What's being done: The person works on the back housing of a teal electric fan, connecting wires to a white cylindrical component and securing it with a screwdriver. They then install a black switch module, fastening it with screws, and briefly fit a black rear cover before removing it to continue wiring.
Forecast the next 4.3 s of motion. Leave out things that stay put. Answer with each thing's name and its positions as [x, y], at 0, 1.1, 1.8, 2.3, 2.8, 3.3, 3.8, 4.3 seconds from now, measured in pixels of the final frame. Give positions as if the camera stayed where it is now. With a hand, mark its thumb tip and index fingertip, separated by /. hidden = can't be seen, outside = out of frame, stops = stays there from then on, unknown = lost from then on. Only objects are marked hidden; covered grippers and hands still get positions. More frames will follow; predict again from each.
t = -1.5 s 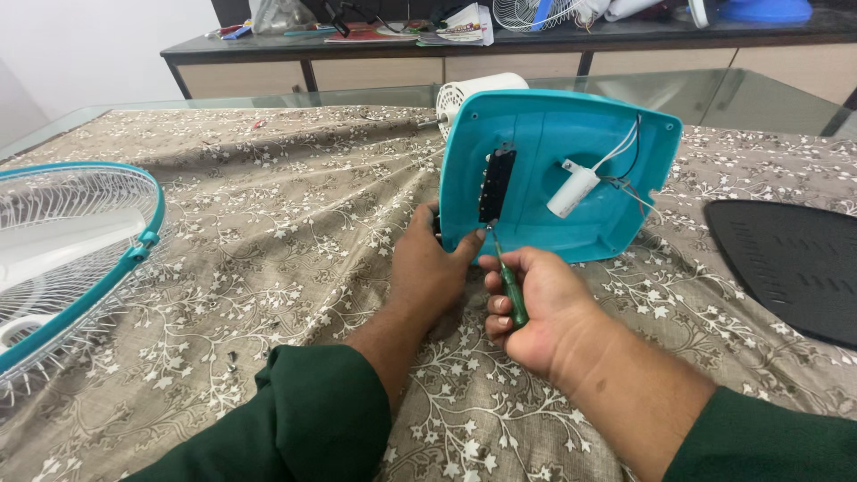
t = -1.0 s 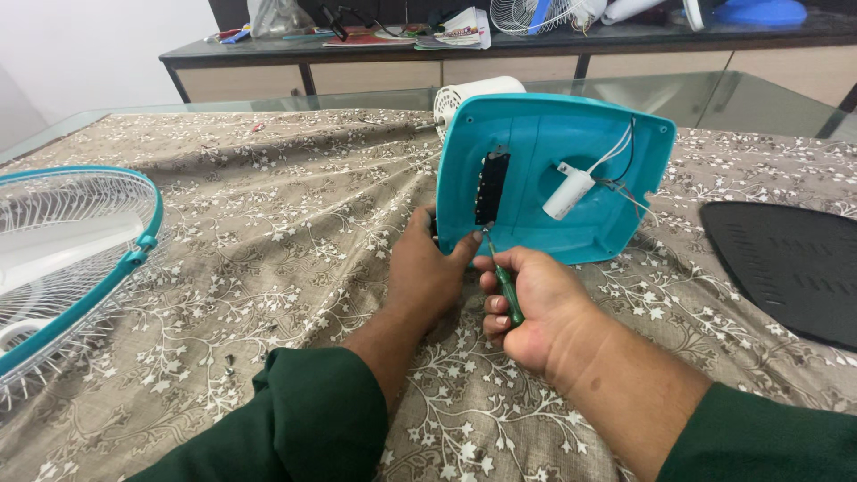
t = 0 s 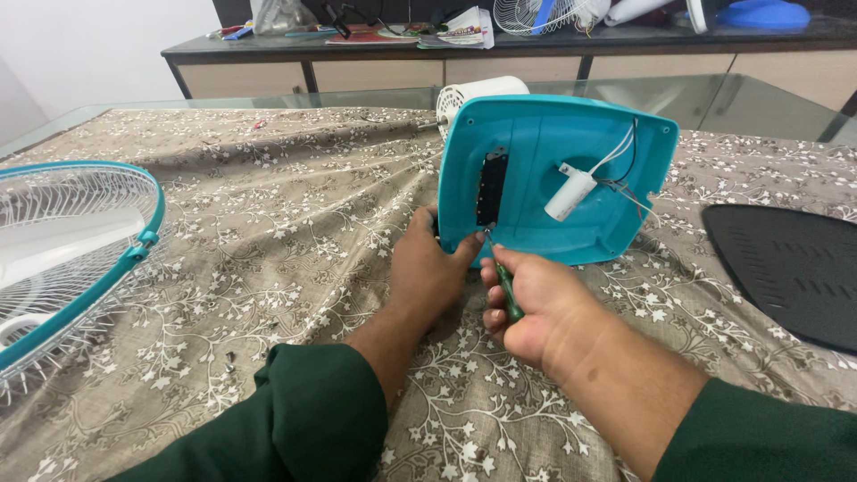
green screwdriver: [505, 280] [509, 279] [507, 274] [506, 293] [519, 310] [507, 285] [499, 299] [493, 308]
left hand: [481, 236]/[448, 221] [480, 236]/[446, 221] [481, 239]/[446, 222] [483, 242]/[448, 224] [483, 243]/[448, 224] [477, 241]/[447, 220] [449, 238]/[405, 198] [202, 329]/[203, 317]
right hand: [499, 251]/[493, 264] [495, 242]/[497, 263] [496, 241]/[495, 261] [496, 249]/[492, 269] [501, 248]/[498, 255] [499, 251]/[483, 268] [488, 314]/[495, 292] [494, 313]/[510, 306]

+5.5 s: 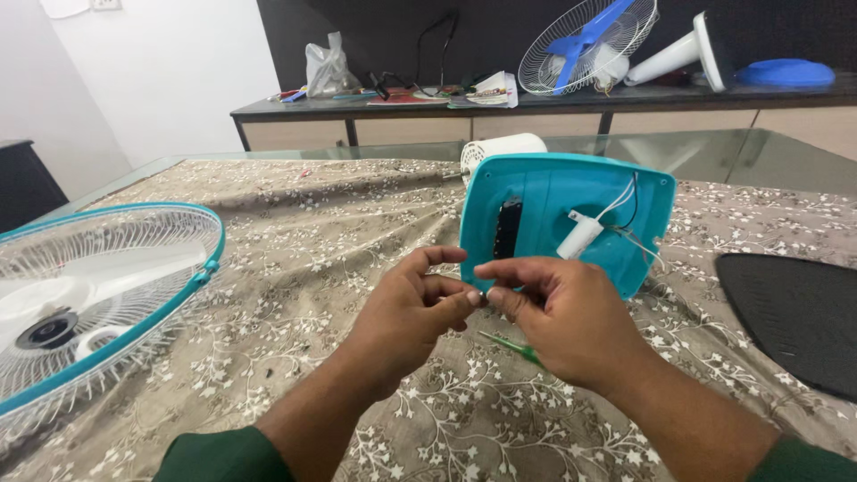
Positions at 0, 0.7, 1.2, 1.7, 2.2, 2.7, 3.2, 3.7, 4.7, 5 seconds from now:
green screwdriver: [522, 351] [522, 351] [522, 351] [522, 351] [522, 351] [522, 351] [529, 328] [547, 221] [541, 216] [540, 226]
small metal screw: [482, 297] [516, 199] stops
left hand: [471, 298]/[460, 262] [506, 218]/[453, 143] [509, 209]/[467, 165] [510, 210]/[468, 170] [509, 211]/[471, 177] [507, 206]/[470, 176] [508, 203]/[474, 172] [513, 199]/[490, 157] [507, 199]/[482, 167] [507, 199]/[482, 167]
right hand: [497, 297]/[489, 281] [521, 206]/[522, 205] [516, 199]/[515, 199] [515, 196]/[515, 198] [509, 198]/[513, 202] [519, 204]/[518, 212] [533, 343]/[543, 330] [545, 231]/[548, 222] [547, 221]/[562, 233] [542, 214]/[543, 234]

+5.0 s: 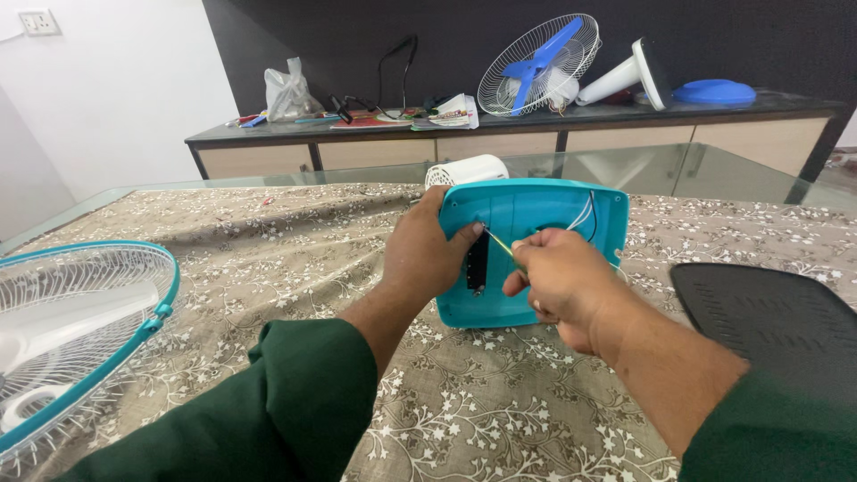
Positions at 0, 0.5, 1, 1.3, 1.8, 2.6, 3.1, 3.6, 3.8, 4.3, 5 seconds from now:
green screwdriver: [512, 254] [511, 270] [508, 270] [510, 275] [505, 272] [501, 266] [504, 267] [502, 268] [502, 278] [501, 291] [359, 349]
left hand: [479, 228]/[453, 197] [478, 226]/[452, 198] [476, 228]/[450, 197] [477, 229]/[452, 197] [476, 228]/[454, 199] [477, 228]/[454, 199] [475, 230]/[453, 200] [475, 231]/[453, 200] [473, 235]/[452, 201] [446, 270]/[408, 212] [241, 401]/[235, 387]
right hand: [513, 242]/[515, 260] [509, 249]/[502, 262] [504, 246]/[492, 258] [494, 243]/[494, 257] [492, 242]/[490, 255] [495, 237]/[489, 252] [491, 234]/[489, 246] [491, 231]/[486, 247] [494, 238]/[488, 248] [496, 251]/[485, 266] [364, 358]/[360, 327]

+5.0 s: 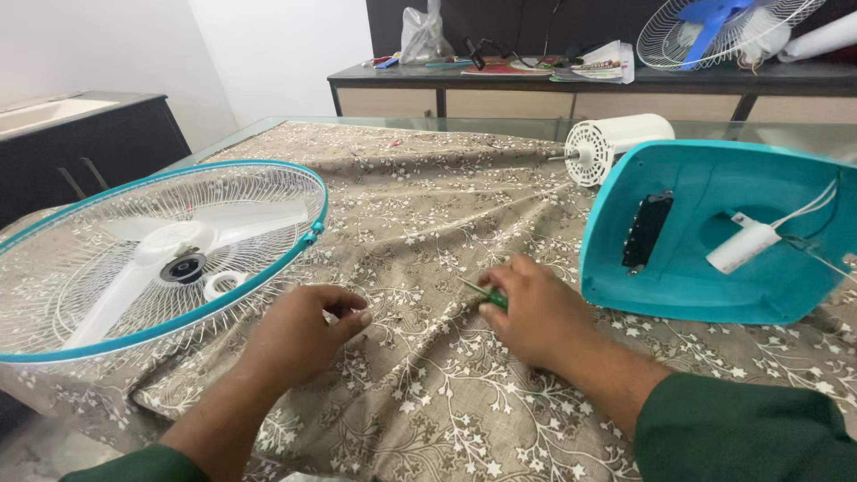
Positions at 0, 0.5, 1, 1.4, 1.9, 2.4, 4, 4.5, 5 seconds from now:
green screwdriver: [491, 296] [495, 292] [499, 290] [551, 297] stops
white cylindrical capacitor: [742, 246] [742, 246] [742, 246] [742, 246] [749, 239] [740, 228] [730, 243] stops
left hand: [368, 319]/[362, 305] [359, 336]/[346, 337] [362, 331]/[346, 330] [439, 280]/[415, 261] [599, 248]/[589, 170] [583, 245]/[592, 185] [593, 272]/[564, 210] [589, 278]/[558, 222] [646, 268]/[603, 213]
right hand: [484, 306]/[482, 275] [487, 316]/[492, 291] [486, 317]/[492, 282] [629, 264]/[640, 265] [736, 233]/[750, 217] [730, 230]/[739, 206] outside outside outside

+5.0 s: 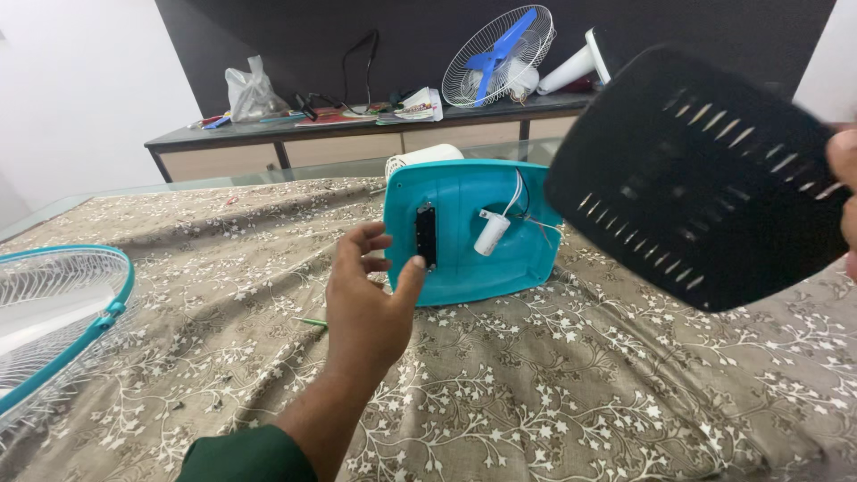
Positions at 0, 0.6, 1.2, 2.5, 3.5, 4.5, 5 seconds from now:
black vented cover: [696, 181] [492, 272] [546, 361] [496, 357] [504, 352] [477, 229] [472, 228]
white cylindrical capacitor: [491, 234] [491, 234] [491, 234] [482, 232] [472, 235] stops
left hand: [418, 267]/[381, 231] [410, 250]/[410, 240] [467, 335]/[449, 318] [444, 346]/[421, 329] [428, 313]/[431, 317] [403, 206]/[387, 192] [402, 199]/[389, 187]
right hand: [814, 163]/[815, 146] [581, 271]/[584, 257] [599, 317]/[620, 313] [499, 249]/[482, 217] [527, 255]/[519, 242] [539, 244]/[574, 228] [533, 253]/[571, 238]

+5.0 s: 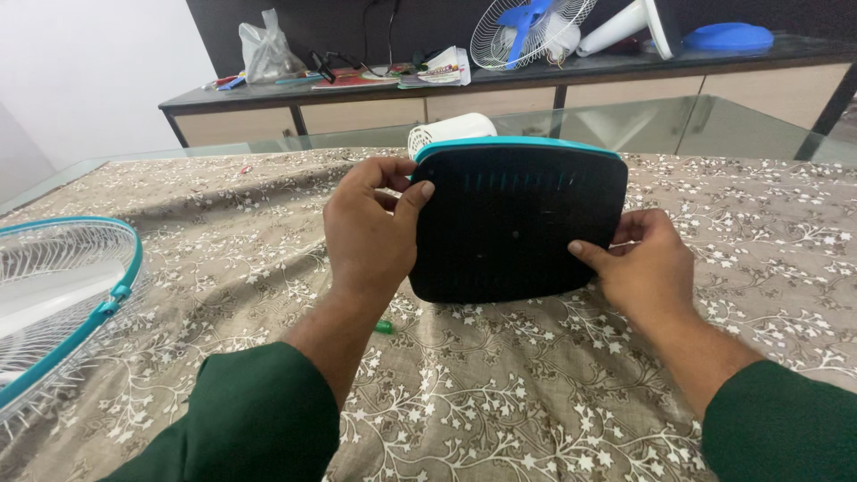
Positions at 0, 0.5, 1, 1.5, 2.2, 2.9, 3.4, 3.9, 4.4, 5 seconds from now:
green screwdriver: [383, 327] [383, 327] [383, 327] [383, 327] [383, 327] [408, 319] [543, 298] [545, 273] [541, 268] [538, 268]
teal fan base with motor: [509, 142] [497, 140] [475, 138] [491, 157] [495, 224] stops
black vented cover: [516, 226] [513, 222] [487, 226] [493, 254] [784, 240] [784, 271] [770, 288] stops
left hand: [429, 185]/[413, 170] [423, 183]/[422, 193] [386, 180]/[395, 203] [376, 199]/[361, 189] [323, 290]/[331, 275] [398, 318]/[410, 310] [519, 289]/[537, 239] [505, 234]/[500, 217] [498, 205]/[513, 227] [504, 201]/[517, 223]
right hand: [577, 248]/[623, 232] [569, 237]/[581, 196] [551, 252]/[561, 191] [557, 242]/[600, 179] [856, 236]/[808, 245] [701, 286]/[717, 321] [551, 285]/[524, 300] [548, 247]/[525, 275] [544, 248]/[518, 270] [541, 244]/[518, 267]

